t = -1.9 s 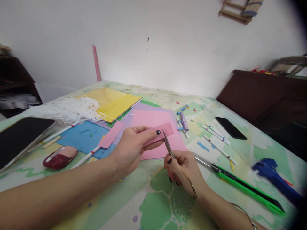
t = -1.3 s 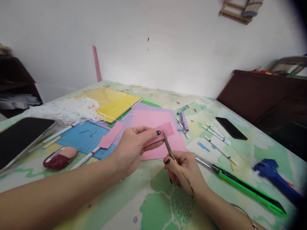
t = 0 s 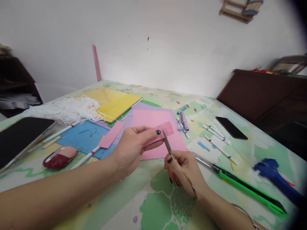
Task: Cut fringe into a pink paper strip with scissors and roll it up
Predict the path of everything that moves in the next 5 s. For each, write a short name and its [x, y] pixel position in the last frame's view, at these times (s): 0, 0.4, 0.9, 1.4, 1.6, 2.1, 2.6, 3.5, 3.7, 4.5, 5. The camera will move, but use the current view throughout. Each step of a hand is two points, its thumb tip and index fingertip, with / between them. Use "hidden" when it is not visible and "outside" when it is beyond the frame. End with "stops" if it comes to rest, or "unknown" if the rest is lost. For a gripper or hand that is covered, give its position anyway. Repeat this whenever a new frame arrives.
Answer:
right hand: [164, 155]/[167, 171] [162, 156]/[168, 171] [159, 157]/[169, 171] [166, 154]/[167, 171] [166, 154]/[166, 171] [162, 156]/[167, 170] [160, 157]/[168, 171] [164, 155]/[168, 170] [162, 156]/[167, 170] [159, 158]/[169, 171] [157, 158]/[171, 172]

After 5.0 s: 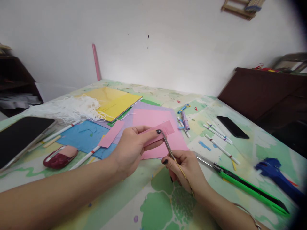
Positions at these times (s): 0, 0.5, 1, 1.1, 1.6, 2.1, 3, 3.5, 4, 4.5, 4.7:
right hand: [158, 157]/[172, 172] [163, 156]/[169, 171] [162, 155]/[171, 171] [161, 155]/[170, 170] [158, 158]/[173, 172] [158, 157]/[172, 171] [165, 154]/[170, 171] [166, 155]/[168, 171] [163, 155]/[169, 172] [160, 156]/[171, 171] [159, 157]/[170, 171]

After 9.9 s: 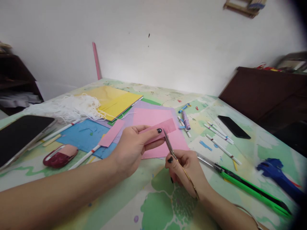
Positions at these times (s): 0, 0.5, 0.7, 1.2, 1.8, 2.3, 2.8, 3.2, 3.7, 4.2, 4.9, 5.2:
pink paper strip: [161, 127] [161, 127] [161, 127] [161, 127] [161, 127] [159, 123] [166, 128] [174, 144] [173, 148] [174, 144] [176, 133] [163, 130]
gold-handled scissors: [172, 151] [172, 152] [172, 152] [172, 152] [172, 151] [176, 148] [195, 139] [199, 140] [198, 144] [200, 143] [215, 136] [201, 145]
left hand: [162, 129]/[162, 131] [163, 130]/[163, 132] [163, 130]/[162, 132] [163, 130]/[162, 132] [163, 129]/[162, 132] [158, 123]/[159, 127] [168, 129]/[163, 128] [175, 143]/[171, 144] [176, 146]/[168, 142] [175, 143]/[163, 133] [178, 131]/[168, 125] [166, 128]/[156, 128]
right hand: [164, 156]/[171, 171] [164, 156]/[171, 171] [163, 156]/[170, 171] [161, 157]/[172, 171] [160, 158]/[171, 171] [168, 151]/[172, 166] [186, 139]/[182, 151] [185, 140]/[184, 134] [182, 147]/[183, 135] [185, 149]/[184, 136] [200, 139]/[196, 129] [189, 146]/[186, 148]

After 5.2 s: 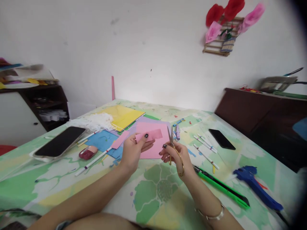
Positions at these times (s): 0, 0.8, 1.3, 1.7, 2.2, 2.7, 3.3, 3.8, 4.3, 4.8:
gold-handled scissors: [172, 144] [157, 157] [158, 153] stops
left hand: [150, 133]/[147, 134] [146, 133]/[147, 134] [151, 137]/[153, 139] [152, 140]/[153, 140] [151, 138]/[154, 139] stops
right hand: [164, 144]/[165, 147] [148, 160]/[153, 168] [150, 154]/[154, 164] [152, 153]/[154, 162] [151, 153]/[154, 163] [151, 153]/[155, 165] stops

